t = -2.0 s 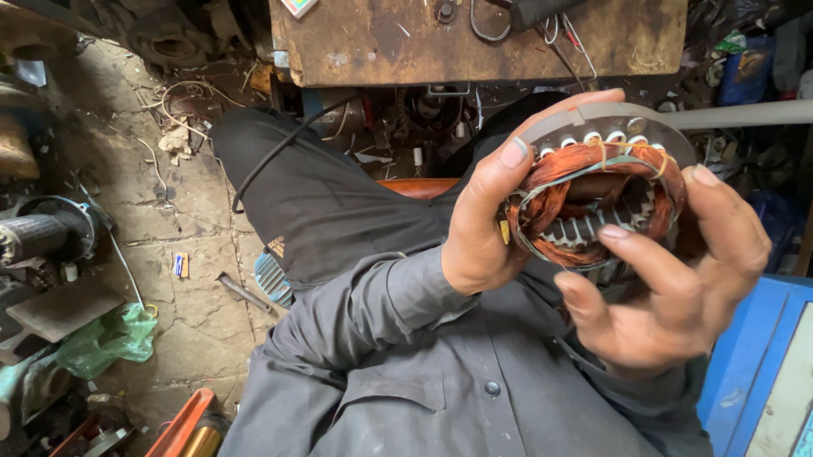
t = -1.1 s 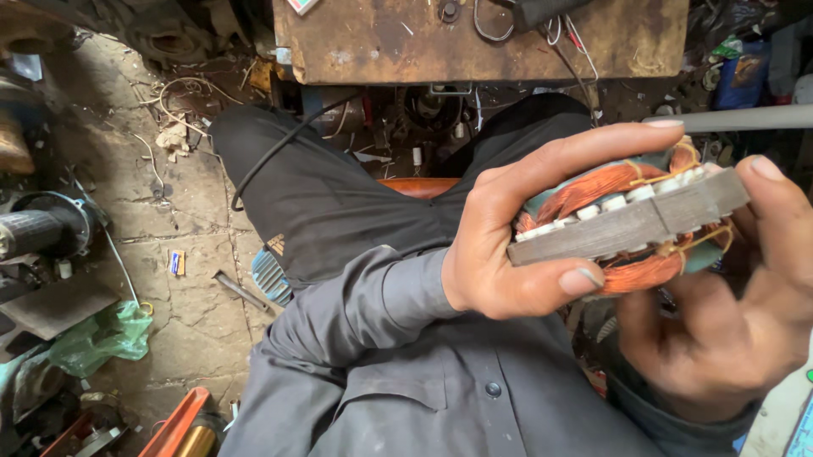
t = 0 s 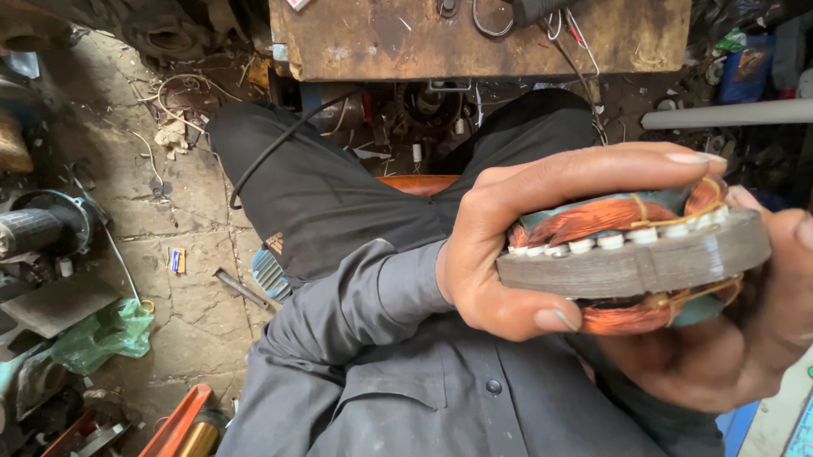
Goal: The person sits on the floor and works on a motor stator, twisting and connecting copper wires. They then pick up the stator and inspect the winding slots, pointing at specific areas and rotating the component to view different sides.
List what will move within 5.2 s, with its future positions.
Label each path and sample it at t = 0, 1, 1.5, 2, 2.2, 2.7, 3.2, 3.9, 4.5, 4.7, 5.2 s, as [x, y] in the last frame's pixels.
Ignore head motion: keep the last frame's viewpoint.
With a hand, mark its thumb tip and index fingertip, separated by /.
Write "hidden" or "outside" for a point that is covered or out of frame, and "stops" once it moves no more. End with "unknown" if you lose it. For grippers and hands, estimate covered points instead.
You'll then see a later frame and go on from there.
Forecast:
motor stator with copper windings: [633, 254] [639, 247] [642, 208] [646, 185] [648, 185] [638, 182] [627, 218] [634, 238] [632, 247] [636, 251] [628, 240]
left hand: [554, 315]/[655, 170] [516, 257]/[665, 172] [553, 229]/[651, 148] [568, 197]/[638, 129] [580, 187]/[646, 120] [558, 196]/[637, 124] [521, 249]/[659, 139] [519, 297]/[647, 138] [515, 325]/[641, 146] [513, 332]/[644, 154] [513, 300]/[641, 133]
right hand: [606, 258]/[710, 254] [578, 275]/[779, 205] [573, 289]/[788, 212] [588, 267]/[775, 183] [605, 272]/[769, 185] [580, 282]/[777, 211] [580, 282]/[589, 255] [604, 251]/[655, 274] [602, 308]/[653, 327] [587, 300]/[641, 315] [590, 285]/[626, 285]

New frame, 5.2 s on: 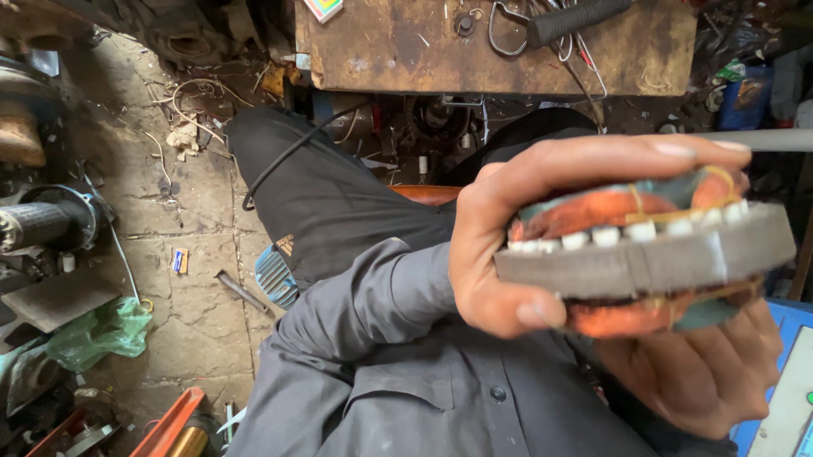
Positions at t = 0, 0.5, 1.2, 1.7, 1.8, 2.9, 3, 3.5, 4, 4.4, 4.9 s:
motor stator with copper windings: [644, 254] [634, 192] [630, 180] [627, 181] [626, 181] [621, 166] [617, 161] [605, 161] [629, 233] [680, 188] [684, 244]
left hand: [539, 307]/[665, 153] [554, 215]/[627, 120] [559, 175]/[622, 115] [545, 157]/[608, 116] [542, 157]/[606, 116] [549, 177]/[591, 97] [550, 179]/[590, 95] [543, 194]/[584, 85] [628, 331]/[564, 198] [598, 299]/[580, 128] [577, 305]/[560, 156]
right hand: [600, 298]/[637, 298] [608, 280]/[615, 259] [618, 232]/[635, 215] [590, 260]/[629, 264] [591, 259]/[629, 262] [596, 241]/[615, 226] [596, 239]/[613, 220] [590, 240]/[587, 212] [685, 272]/[680, 215] [797, 184]/[690, 121] [718, 143]/[608, 154]

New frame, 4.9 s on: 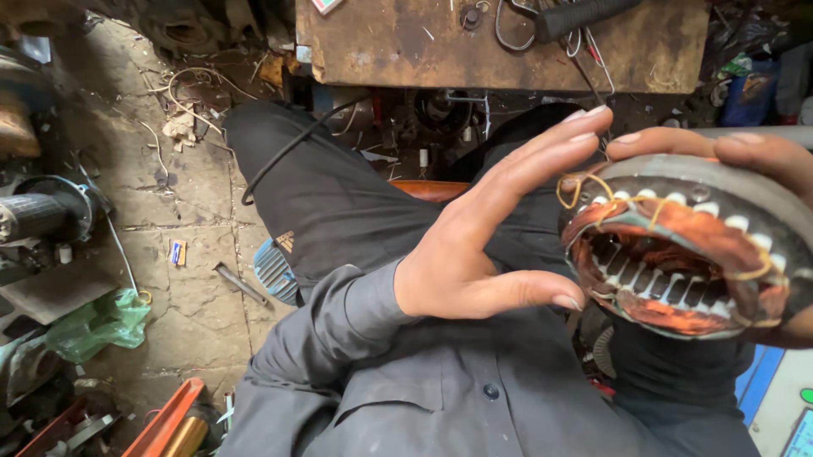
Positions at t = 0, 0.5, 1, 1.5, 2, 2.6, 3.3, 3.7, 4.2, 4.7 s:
motor stator with copper windings: [686, 246] [676, 247] [666, 236] [633, 225] [679, 230] [685, 232] [700, 246] [694, 239] [685, 250] [676, 264]
left hand: [578, 308]/[564, 157] [565, 261]/[550, 107] [580, 259]/[585, 157] [578, 241]/[578, 164] [626, 246]/[619, 153] [598, 238]/[613, 159] [572, 252]/[542, 159] [599, 244]/[598, 220] [554, 262]/[628, 236] [573, 292]/[592, 267]
right hand: [724, 144]/[612, 153] [700, 161]/[614, 153] [717, 281]/[688, 145] [681, 276]/[655, 158] [740, 312]/[728, 146] [685, 269]/[696, 159] [714, 320]/[756, 193] [710, 329]/[766, 198] [693, 343]/[762, 204] [684, 360]/[734, 196]

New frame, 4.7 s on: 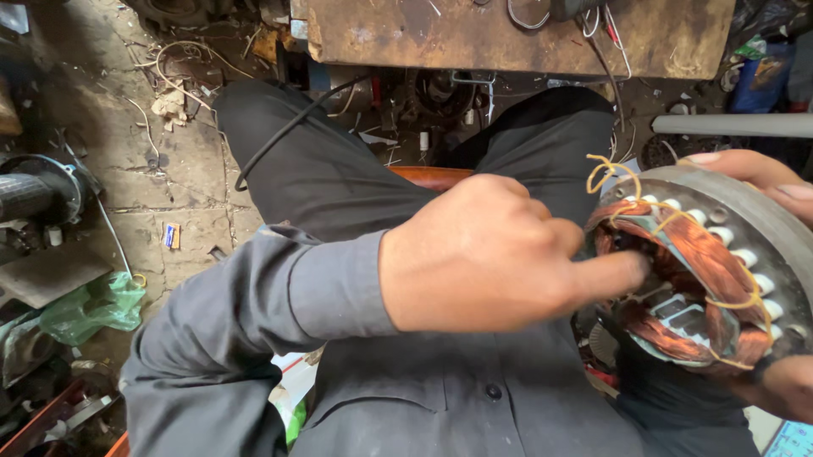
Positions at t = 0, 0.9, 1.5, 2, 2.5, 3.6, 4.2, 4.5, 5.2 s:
motor stator with copper windings: [701, 267] [675, 273] [710, 251] [700, 232] [540, 210] [535, 220] [542, 220] [576, 239] [640, 277]
left hand: [587, 293]/[610, 267] [554, 264]/[556, 246] [564, 290]/[565, 219] [595, 242]/[583, 156] [470, 204]/[528, 119] [519, 236]/[527, 118] [464, 185]/[536, 131] [451, 183]/[589, 163] [539, 225]/[615, 167]
right hand: [705, 369]/[768, 194] [720, 402]/[734, 211] [759, 319]/[741, 181] [705, 249]/[723, 177] [483, 315]/[564, 182] [575, 201]/[594, 148] [614, 201]/[637, 160] [717, 234]/[706, 197] [749, 280]/[767, 248]

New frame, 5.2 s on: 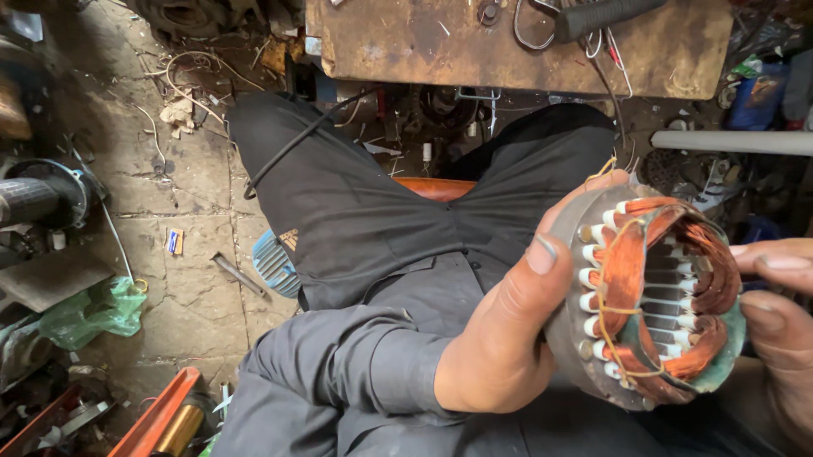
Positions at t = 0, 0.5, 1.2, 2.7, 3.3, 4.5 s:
motor stator with copper windings: [645, 294] [652, 285] [634, 280] [533, 257] [368, 268] hidden
left hand: [549, 246]/[623, 188] [556, 214]/[663, 243] [535, 198]/[661, 227] [422, 182]/[579, 164] [211, 225]/[397, 151] unknown
right hand: [753, 298]/[772, 267] [768, 299]/[775, 291] [760, 312]/[768, 295] [634, 348]/[692, 269] [583, 12]/outside outside

